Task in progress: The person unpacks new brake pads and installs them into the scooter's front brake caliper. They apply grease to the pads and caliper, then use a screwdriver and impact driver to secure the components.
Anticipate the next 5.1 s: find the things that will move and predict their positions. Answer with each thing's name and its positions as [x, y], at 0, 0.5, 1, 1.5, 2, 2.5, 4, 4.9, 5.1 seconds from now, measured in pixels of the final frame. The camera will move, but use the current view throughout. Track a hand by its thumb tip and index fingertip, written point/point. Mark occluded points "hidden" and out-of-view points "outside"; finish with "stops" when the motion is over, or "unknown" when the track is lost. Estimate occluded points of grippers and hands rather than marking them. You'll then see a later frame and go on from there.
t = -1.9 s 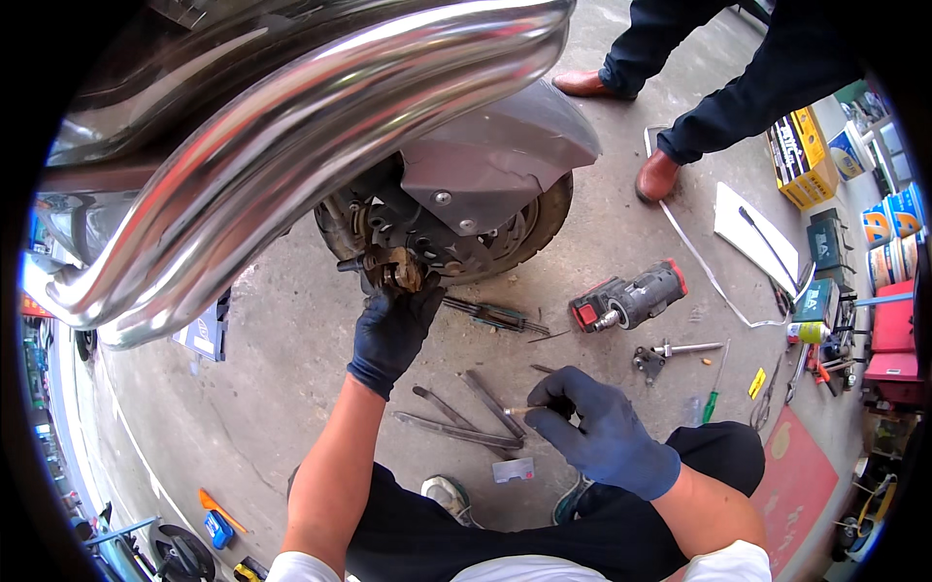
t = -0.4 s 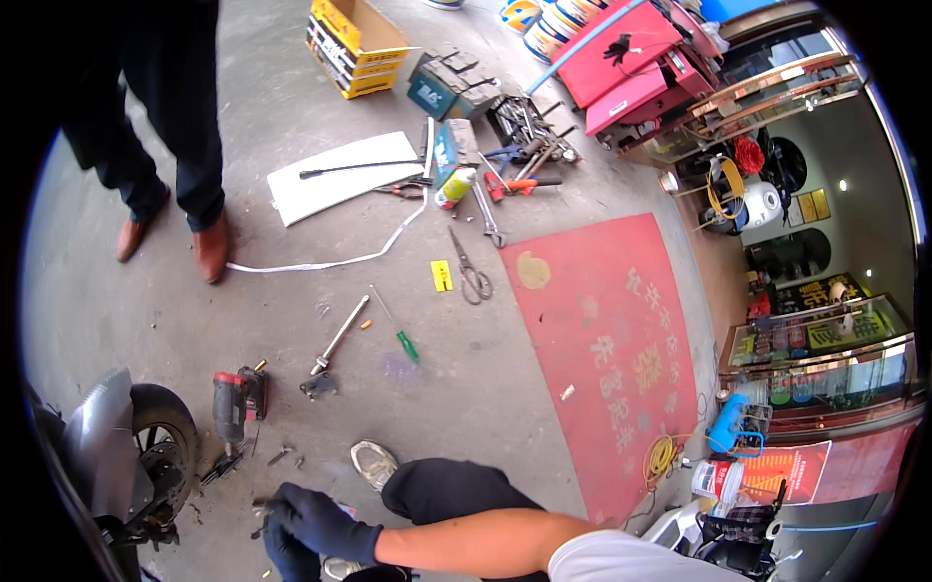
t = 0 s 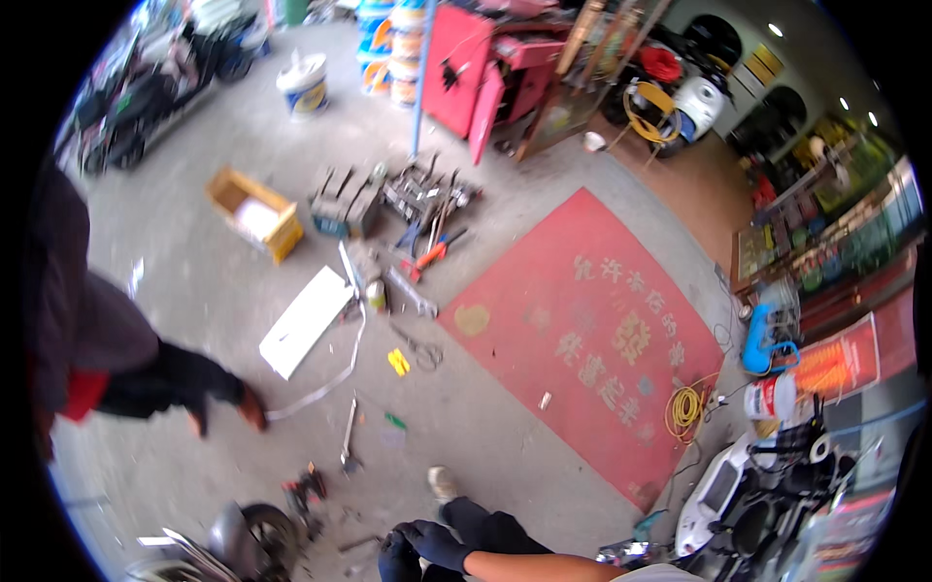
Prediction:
black grease can with blue-handled applicator: hidden hidden hidden hidden hidden hidden [476, 251] [339, 397] [322, 404]
small metal caliper pin: hidden hidden hidden hidden hidden hidden [633, 359] [403, 526] [338, 527]
left hand: [393, 536]/[405, 528] [351, 484]/[351, 482] [513, 408]/[519, 410] [643, 312]/[651, 310] [640, 251]/[644, 250] [661, 245]/[664, 242] [633, 353]/[633, 354] [400, 527]/[406, 521] [343, 534]/[349, 531]
right hand: [402, 526]/[409, 532] [559, 320]/[562, 328] [560, 190]/[558, 186] [526, 141]/[518, 138] [527, 140]/[520, 135] [525, 140]/[517, 137] [482, 250]/[463, 252] [347, 410]/[335, 409] [329, 418]/[320, 417]

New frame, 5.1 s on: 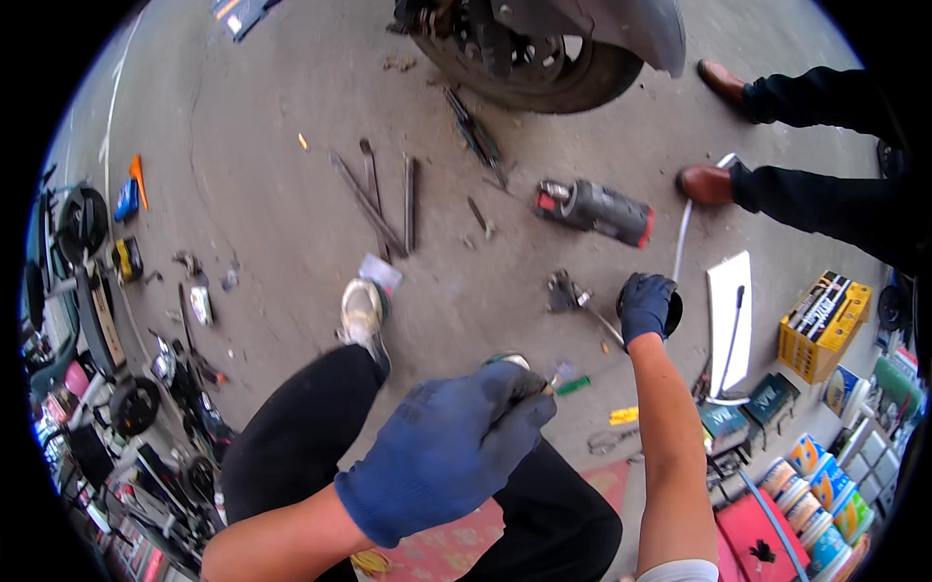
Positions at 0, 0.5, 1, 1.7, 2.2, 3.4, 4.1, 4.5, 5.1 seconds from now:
brake caliper with pads: [431, 20] [431, 20] [431, 20] [362, 23] [405, 6] [395, 1] [362, 33] [378, 47] [407, 57]
black grease can with blue-handled applicator: [663, 308] [630, 299] stops
small metal caliper pin: [550, 384] [553, 257] [715, 275] [642, 328] [647, 323] [671, 325] [454, 80] outside [389, 5]
left hand: [533, 405]/[519, 394] [556, 276]/[555, 268] outside outside [322, 1]/outside outside outside outside outside
right hand: [635, 296]/[641, 279] [553, 312]/[565, 266] [725, 291]/[728, 279] [649, 328]/[651, 333] [649, 328]/[649, 332] [674, 337]/[676, 334] [459, 89]/[459, 84] outside [380, 19]/outside

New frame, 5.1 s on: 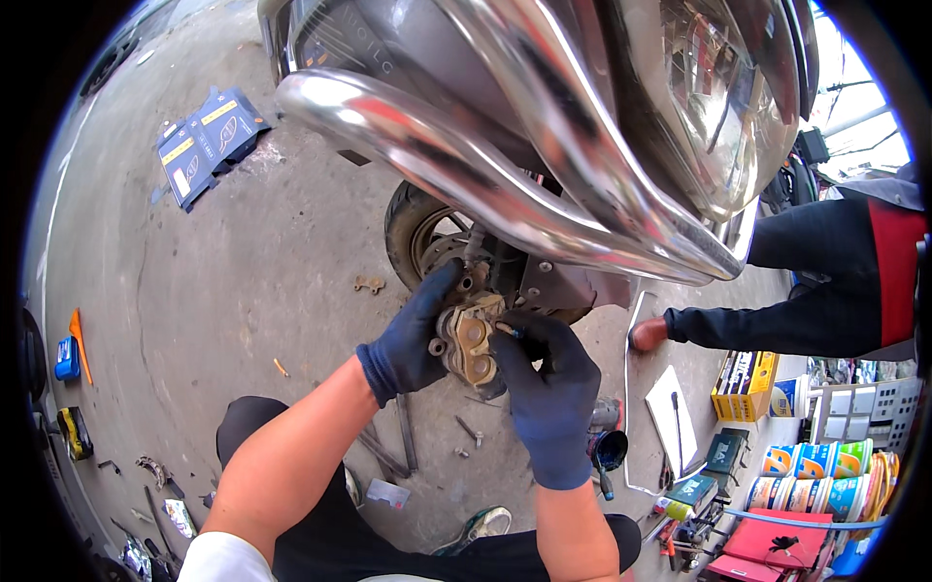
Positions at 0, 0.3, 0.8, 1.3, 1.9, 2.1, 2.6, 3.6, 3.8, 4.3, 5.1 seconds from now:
brake caliper with pads: [472, 340] [471, 337] [484, 333] [498, 341] [497, 341] [497, 342] [499, 343] [501, 341] [502, 342] [491, 344] [484, 343]
small metal caliper pin: [505, 327] [505, 332] [513, 306] [535, 325] [540, 324] [541, 327] [542, 326] [541, 322] [540, 323] [523, 325] [513, 328]
short metal driver bit: [466, 428] [466, 428] [466, 428] [494, 402] [562, 334] [572, 329] [569, 333] [558, 325] [557, 327] [540, 328] [526, 331]
left hand: [452, 266]/[497, 273] [449, 276]/[491, 276] [447, 251]/[509, 272] [480, 284]/[516, 297] [492, 289]/[524, 304] [493, 289]/[524, 303] [494, 292]/[522, 302] [500, 298]/[525, 305] [504, 300]/[525, 307] [498, 302]/[518, 314] [487, 300]/[512, 310]
right hand: [502, 343]/[515, 320] [525, 355]/[535, 332] [471, 445]/[473, 447] [508, 419]/[506, 410] [580, 351]/[577, 337] [588, 347]/[584, 333] [586, 347]/[582, 335] [573, 336]/[571, 327] [568, 336]/[567, 331] [552, 339]/[549, 335] [561, 359]/[541, 335]

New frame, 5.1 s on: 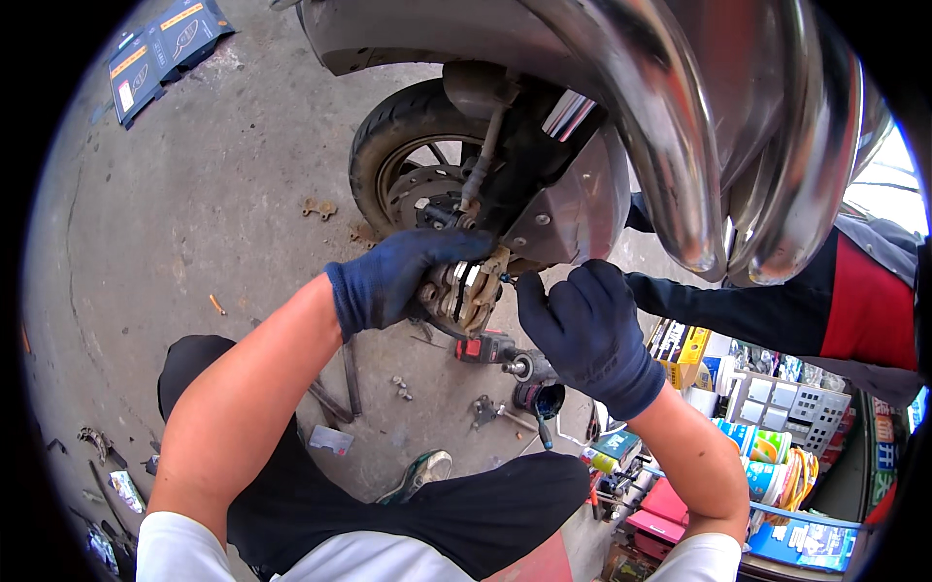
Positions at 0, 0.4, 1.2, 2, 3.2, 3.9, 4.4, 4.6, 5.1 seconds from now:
brake caliper with pads: [466, 290] [462, 290] [463, 293] [454, 290] [457, 287] [456, 286] [437, 276] [390, 266] [390, 265]
small metal caliper pin: [504, 278] [501, 276] [502, 280] [494, 275] [493, 277] hidden hidden hidden [411, 244]
short metal driver bit: [514, 282] [513, 280] [513, 287] [504, 282] [507, 285] [511, 285] [439, 362] [426, 375] [440, 384]
left hand: [479, 244]/[497, 257] [481, 254]/[494, 259] [483, 252]/[496, 257] [474, 242]/[494, 253] [478, 248]/[492, 251] [475, 248]/[489, 258] [416, 239]/[435, 231] [371, 209]/[412, 226] [364, 204]/[413, 218]
right hand: [551, 318]/[536, 291] [539, 315]/[528, 285] [538, 306]/[538, 293] [545, 310]/[533, 291] [522, 311]/[524, 294] [534, 280]/[516, 290] [434, 391]/[433, 384] [430, 378]/[431, 370] [317, 316]/[321, 316]

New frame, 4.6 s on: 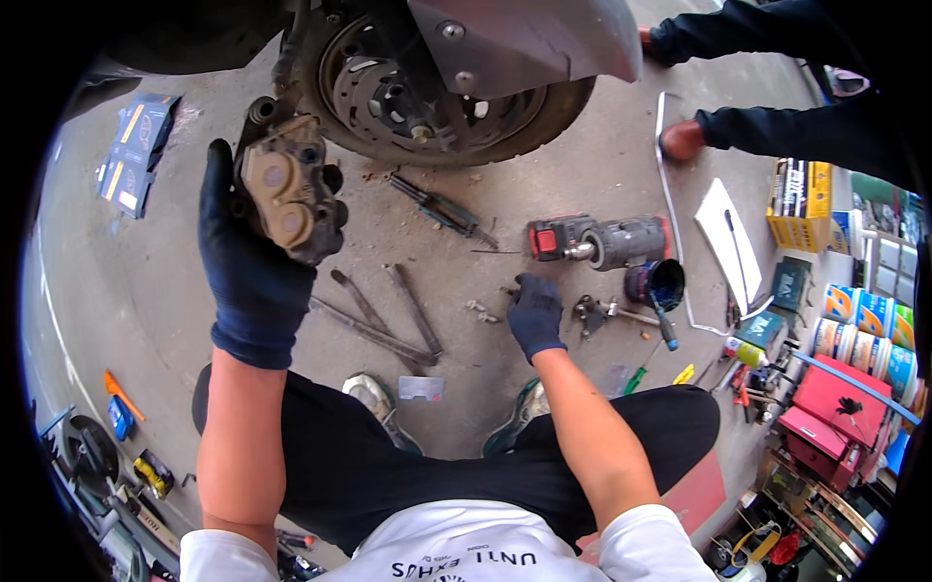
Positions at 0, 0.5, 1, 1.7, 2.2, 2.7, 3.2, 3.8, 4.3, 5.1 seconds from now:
brake caliper with pads: [291, 189] [305, 187] [317, 183] [290, 161] [295, 159] [296, 157] [298, 155] [299, 150] [295, 154] [302, 154]
small metal caliper pin: hidden hidden [346, 273] [677, 301] [677, 304] [678, 306] [679, 297] stops
left hand: [227, 155]/[295, 137] [238, 152]/[303, 129] [259, 156]/[316, 124] [254, 153]/[306, 131] [261, 154]/[315, 131] [264, 151]/[315, 128] [260, 151]/[319, 126] [266, 150]/[324, 125] [265, 149]/[312, 125] [266, 146]/[316, 124]
right hand: [518, 292]/[518, 282] [373, 268]/[379, 266] [373, 299]/[366, 274] [690, 303]/[685, 301] [684, 302]/[685, 305] [688, 305]/[683, 303] [688, 298]/[683, 297] stops

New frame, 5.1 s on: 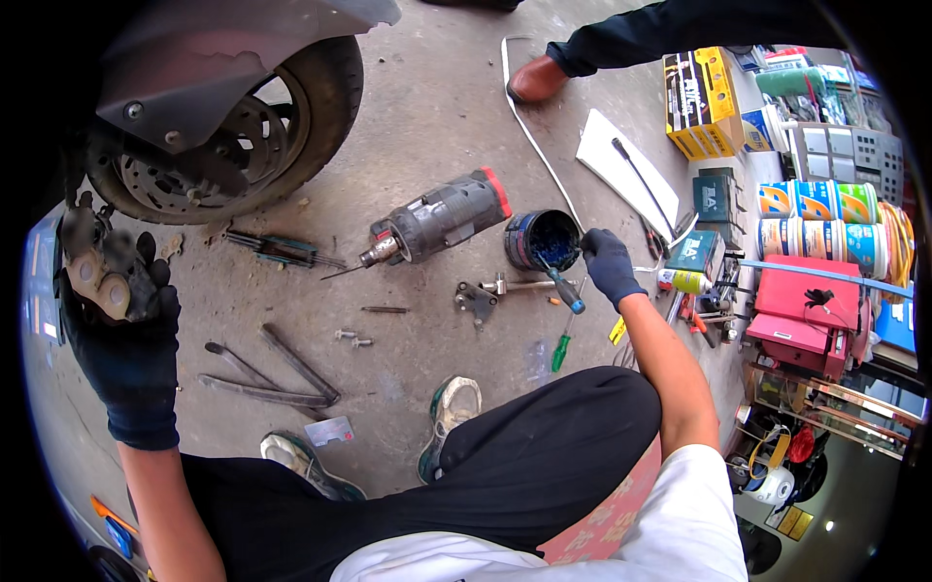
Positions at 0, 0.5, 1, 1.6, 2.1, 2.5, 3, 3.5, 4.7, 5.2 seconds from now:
brake caliper with pads: [108, 268] [106, 269] [112, 280] [131, 291] [126, 291] [127, 282] [119, 286] [64, 316] [52, 325] [54, 322]
small metal caliper pin: hidden hidden hidden [125, 257] [123, 249] [126, 238] [114, 237] [55, 266] [45, 271] [45, 272]
small metal caliper pin: [577, 247] [578, 254] [601, 213] [188, 323] [115, 326] [124, 293] [135, 292] [87, 317] [65, 335] [64, 335]
short metal driver bit: [384, 310] [384, 310] [384, 310] [384, 310] [384, 310] [384, 310] [384, 310] hidden [140, 287] [123, 276]
left hand: [78, 278]/[113, 233] [78, 281]/[109, 235] [80, 280]/[125, 236] [92, 273]/[125, 238] [86, 267]/[124, 206] [87, 268]/[123, 207] [73, 282]/[113, 214] unknown
right hand: [587, 248]/[585, 244] [584, 251]/[594, 254] [615, 222]/[614, 215] [195, 351]/[196, 326] [124, 344]/[110, 307] [129, 319]/[128, 288] [138, 317]/[143, 271] [354, 311]/[353, 305] [125, 338]/[100, 285] [100, 315]/[88, 274]

